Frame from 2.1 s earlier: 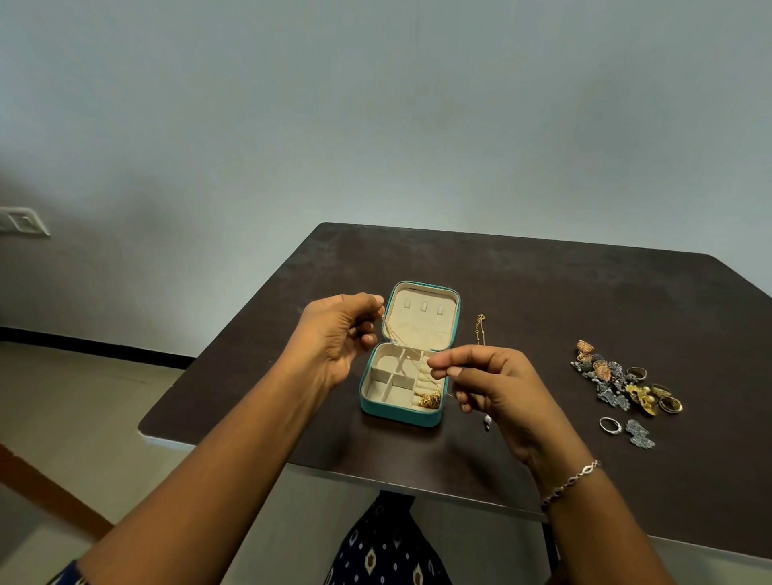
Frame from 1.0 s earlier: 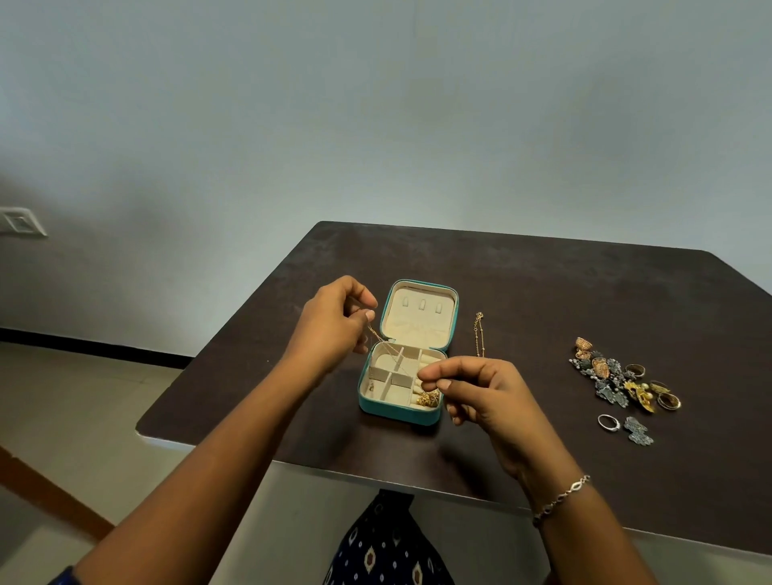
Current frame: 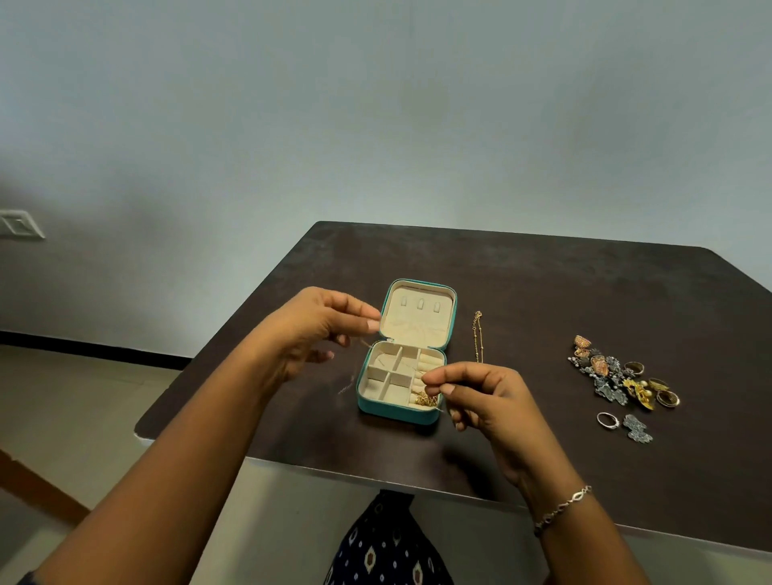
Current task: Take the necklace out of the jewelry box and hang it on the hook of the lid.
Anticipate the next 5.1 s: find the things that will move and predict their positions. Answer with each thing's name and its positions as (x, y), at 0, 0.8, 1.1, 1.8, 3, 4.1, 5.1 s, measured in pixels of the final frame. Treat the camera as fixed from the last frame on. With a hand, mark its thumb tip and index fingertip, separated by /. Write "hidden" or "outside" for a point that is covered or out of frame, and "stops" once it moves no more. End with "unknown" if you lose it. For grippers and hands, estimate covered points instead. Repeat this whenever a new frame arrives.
thin gold necklace with ring pendant: (396, 351) (391, 343) (393, 340) (403, 321) (418, 322) (485, 335) (510, 360)
left hand: (376, 327)/(381, 321) (356, 283)/(349, 285) (360, 290)/(352, 283) (338, 271)/(333, 251) (334, 294)/(349, 254) (401, 254)/(423, 232) (486, 296)/(504, 293)
right hand: (439, 390)/(421, 381) (444, 389)/(428, 382) (441, 390)/(426, 382) (454, 363)/(446, 365) (503, 368)/(488, 360) (528, 413)/(525, 404) (520, 417)/(516, 423)

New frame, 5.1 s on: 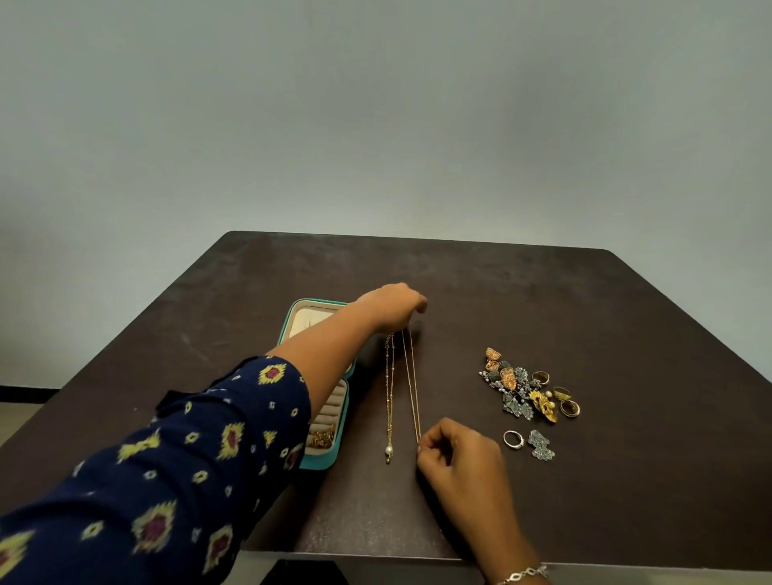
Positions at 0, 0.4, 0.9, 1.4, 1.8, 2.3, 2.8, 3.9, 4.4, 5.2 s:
gold twisted chain necklace: (321, 439) (321, 439) (321, 439) (321, 439) (320, 438) (321, 433) (308, 416) (286, 398) (260, 384) (344, 286)
left hand: (400, 311)/(420, 305) (406, 316)/(423, 314) (407, 311)/(421, 316) (343, 341)/(355, 334) (295, 397)/(311, 382) (297, 380)/(315, 370) (314, 390)/(317, 380) (272, 328)/(280, 343) (242, 305)/(253, 319) (300, 360)/(296, 363)
right hand: (425, 448)/(419, 457) (420, 453)/(425, 460) (420, 437)/(422, 446) (401, 435)/(402, 445) (311, 425)/(307, 412) (322, 402)/(318, 410) (306, 347)/(294, 343) (325, 336)/(304, 344) (313, 345)/(305, 354) (400, 157)/(387, 167)

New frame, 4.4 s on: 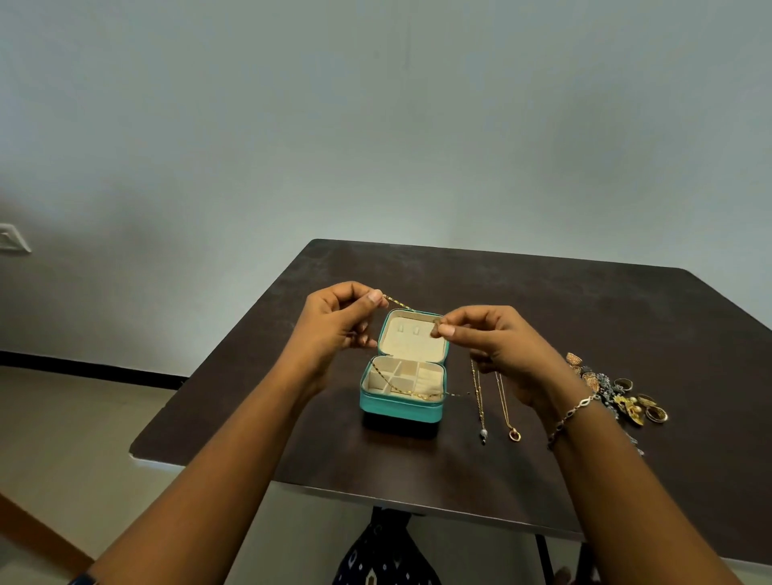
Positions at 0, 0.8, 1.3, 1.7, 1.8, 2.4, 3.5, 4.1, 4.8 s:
gold twisted chain necklace: (393, 357) (470, 280) (539, 286) (559, 324) (564, 334) (537, 385) stops
gold beaded necklace with pearl pendant: (478, 391) (478, 391) (478, 391) (478, 391) (478, 391) (478, 391) (478, 391) (495, 365) (484, 366)
left hand: (379, 293)/(388, 304) (417, 343)/(417, 344) (483, 380)/(495, 381) (541, 428)/(544, 409) (557, 445)/(562, 422) (569, 476)/(551, 467) (477, 322)/(478, 335) (469, 322)/(473, 317) (475, 328)/(468, 321)
right hand: (437, 328)/(430, 335) (530, 176)/(522, 184) (586, 190)/(579, 196) (588, 224)/(588, 230) (578, 241)/(577, 245) (521, 318)/(519, 320) (490, 415)/(480, 409) (485, 443)/(469, 433) (481, 441)/(470, 420)

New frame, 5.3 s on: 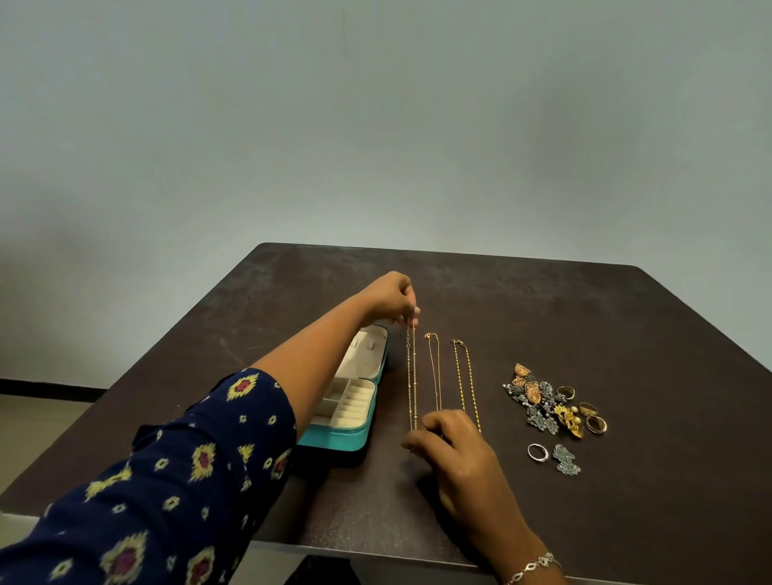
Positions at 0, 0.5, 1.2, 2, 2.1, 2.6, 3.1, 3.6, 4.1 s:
gold beaded necklace with pearl pendant: (413, 379) (410, 373) (401, 380) (407, 400) (410, 405) (402, 407) (392, 406) (394, 401) (406, 382)
left hand: (412, 308)/(411, 306) (403, 294)/(402, 295) (393, 288)/(394, 289) (430, 342)/(439, 334) (430, 343)/(438, 332) (423, 342)/(431, 322) (412, 347)/(410, 326) (407, 327)/(422, 356) (408, 352)/(428, 364)
right hand: (425, 442)/(412, 436) (427, 434)/(417, 432) (433, 430)/(421, 428) (427, 363)/(418, 357) (428, 363)/(419, 357) (422, 365)/(416, 355) (410, 373)/(403, 362) (407, 356)/(399, 342) (412, 335)/(404, 323)

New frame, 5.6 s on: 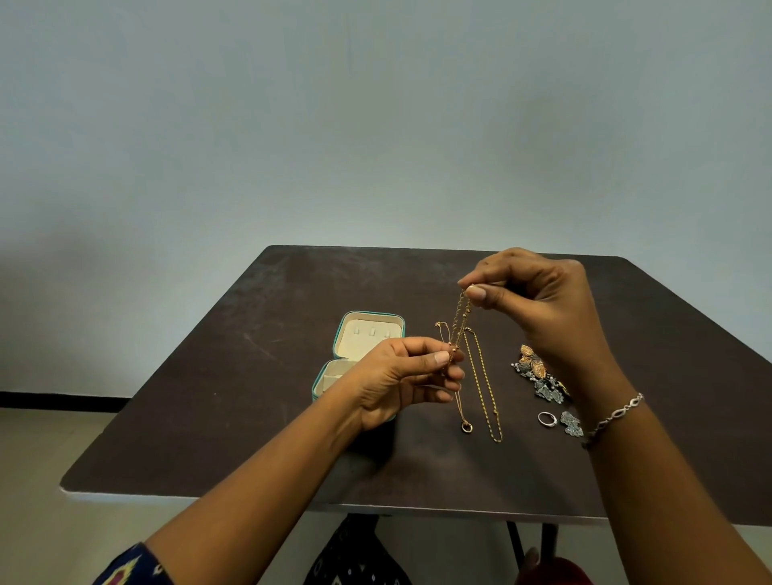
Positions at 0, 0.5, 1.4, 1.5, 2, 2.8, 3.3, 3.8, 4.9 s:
gold beaded necklace with pearl pendant: (460, 322) (462, 316) (425, 342) (420, 347) (382, 345) (358, 359) (357, 353) (358, 349) (358, 312)
left hand: (451, 360)/(462, 359) (435, 344)/(443, 346) (411, 295)/(418, 309) (411, 303)/(418, 310) (393, 300)/(395, 304) (373, 320)/(375, 310) (373, 303)/(374, 282) (369, 291)/(373, 256) (343, 331)/(336, 319)
right hand: (466, 290)/(461, 284) (480, 297)/(477, 287) (453, 371)/(446, 362) (440, 376)/(437, 371) (392, 371)/(387, 358) (373, 333)/(371, 323) (366, 318)/(364, 308) (365, 306)/(364, 301) (359, 275)/(361, 280)

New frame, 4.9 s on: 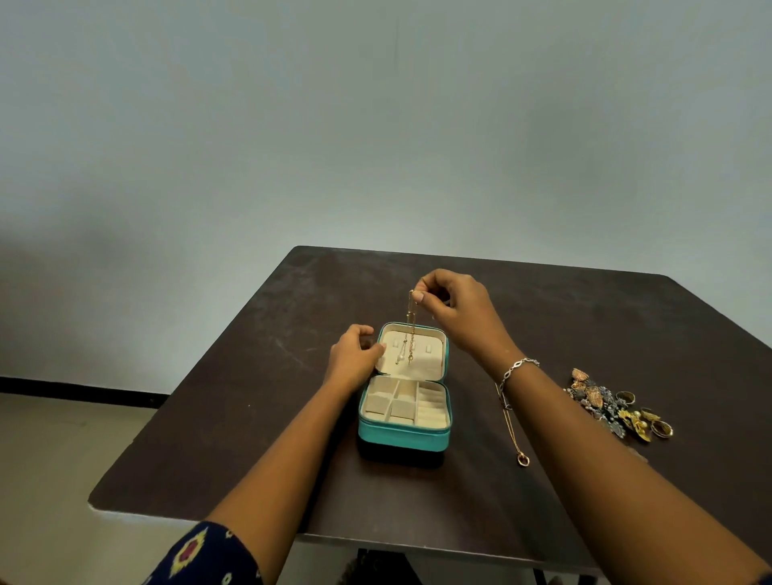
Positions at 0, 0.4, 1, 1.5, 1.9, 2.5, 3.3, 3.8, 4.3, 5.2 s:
thin gold necklace with ring pendant: (508, 420) (508, 420) (508, 420) (508, 420) (508, 420) (508, 420) (508, 420) (508, 420) (516, 395) (499, 392)
gold beaded necklace with pearl pendant: (409, 328) (397, 342) (389, 356) stops
left hand: (382, 343)/(374, 330) (377, 352)/(376, 324) (381, 337)/(387, 329) (378, 339)/(387, 329) (378, 338)/(386, 328) (377, 338)/(386, 328) (373, 334)/(372, 320) (378, 312)/(376, 299) (483, 314)/(485, 311) (485, 340)/(467, 334)
right hand: (413, 288)/(413, 293) (400, 299)/(402, 304) (391, 316)/(397, 319) (390, 325)/(395, 324) (388, 324)/(394, 322) (392, 318)/(394, 318) (527, 412)/(520, 409) (518, 460)/(516, 451) (523, 455)/(520, 460) (522, 456)/(517, 452)

